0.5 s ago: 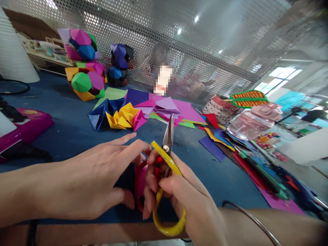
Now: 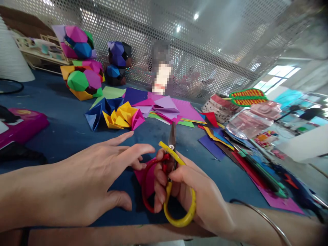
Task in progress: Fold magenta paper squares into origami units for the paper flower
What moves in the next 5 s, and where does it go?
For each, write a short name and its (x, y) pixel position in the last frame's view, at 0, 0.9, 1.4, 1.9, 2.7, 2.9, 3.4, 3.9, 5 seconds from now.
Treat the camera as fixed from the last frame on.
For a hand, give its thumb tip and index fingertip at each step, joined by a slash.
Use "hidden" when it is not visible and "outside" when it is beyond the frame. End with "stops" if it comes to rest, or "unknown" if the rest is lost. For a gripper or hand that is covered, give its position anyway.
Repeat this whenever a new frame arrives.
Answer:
scissors with red and yellow handles: (169, 171) (182, 153) (183, 152) (194, 146) (210, 150) stops
folded magenta paper square: (147, 178) (158, 173) (159, 172) (164, 175) (160, 175) (159, 165) (158, 153) (159, 139) (172, 160)
left hand: (131, 192)/(157, 159) (129, 194)/(145, 190) (128, 191)/(146, 192) (133, 199)/(152, 185) (163, 138)/(161, 138) (171, 129)/(165, 134) (178, 156)/(170, 134) (163, 146)/(161, 123) (160, 181)/(175, 183)
right hand: (167, 177)/(160, 165) (184, 158)/(172, 147) (187, 158)/(174, 148) (198, 149)/(188, 146) (166, 190)/(162, 160) (167, 157)/(169, 157) (183, 153)/(174, 163) (168, 162)/(163, 154) (184, 178)/(179, 181)

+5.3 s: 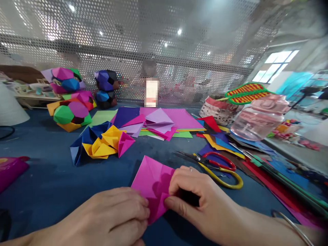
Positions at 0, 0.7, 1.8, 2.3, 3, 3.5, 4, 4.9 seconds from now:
left hand: (147, 233)/(156, 227) (143, 221)/(155, 222) (143, 212)/(163, 221) (119, 192)/(143, 204) (152, 197)/(144, 205) (150, 192)/(145, 202) (146, 193)/(144, 203) (147, 184)/(144, 163)
right hand: (164, 199)/(173, 205) (162, 191)/(172, 198) (176, 189)/(169, 187) (176, 207)/(158, 210) (175, 241)/(151, 231) (175, 241)/(152, 230) (171, 245)/(144, 230) (162, 230)/(151, 227)

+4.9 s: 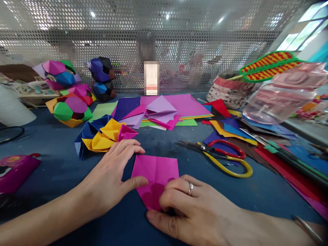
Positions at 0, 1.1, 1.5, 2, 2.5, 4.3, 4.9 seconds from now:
scissors with red and yellow handles: (219, 154) (219, 154) (219, 154) (219, 154) (219, 154) (219, 154) (211, 153)
left hand: (149, 175)/(145, 155) (126, 199)/(154, 204) (135, 218)/(155, 215) (134, 214)/(155, 216) (141, 222)/(162, 219) (153, 210)/(153, 218) (123, 216)/(160, 215)
right hand: (161, 220)/(152, 215) (157, 196)/(167, 190) (156, 191)/(166, 194) (158, 188)/(169, 193) (158, 190)/(170, 193) (169, 180)/(167, 167) (198, 161)/(201, 150)

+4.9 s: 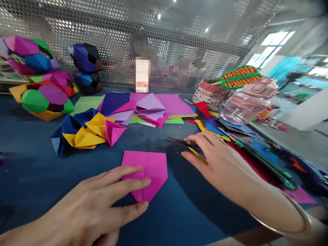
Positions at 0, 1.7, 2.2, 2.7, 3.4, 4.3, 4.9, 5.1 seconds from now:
scissors with red and yellow handles: (195, 148) (161, 172) (171, 164) (180, 157) hidden (210, 155) stops
folded magenta paper square: (145, 174) (139, 176) (139, 177) (139, 178) (139, 179) (146, 177) (144, 182) (145, 187)
left hand: (111, 212)/(150, 206) (112, 206)/(139, 209) unknown
right hand: (184, 155)/(187, 145) (151, 162)/(152, 163) (158, 149)/(162, 153) (166, 144)/(169, 147) (172, 153)/(168, 143) (166, 177)/(148, 181) (156, 203)/(151, 204) (154, 214)/(154, 211)

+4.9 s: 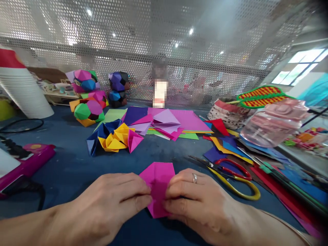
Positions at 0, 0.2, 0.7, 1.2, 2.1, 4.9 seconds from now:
left hand: (137, 201)/(156, 204) (141, 204)/(155, 208) (142, 225)/(159, 225) (145, 230)/(158, 225) (143, 217)/(153, 221) unknown
right hand: (169, 212)/(165, 213) (168, 222)/(167, 220) (171, 214)/(170, 213) (155, 193)/(168, 196) (160, 197)/(173, 199) (158, 192)/(171, 197)

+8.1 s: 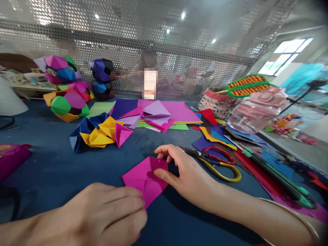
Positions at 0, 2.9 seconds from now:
folded magenta paper square: (146, 180) (142, 172)
right hand: (157, 170)/(156, 155) (150, 178)/(157, 181)

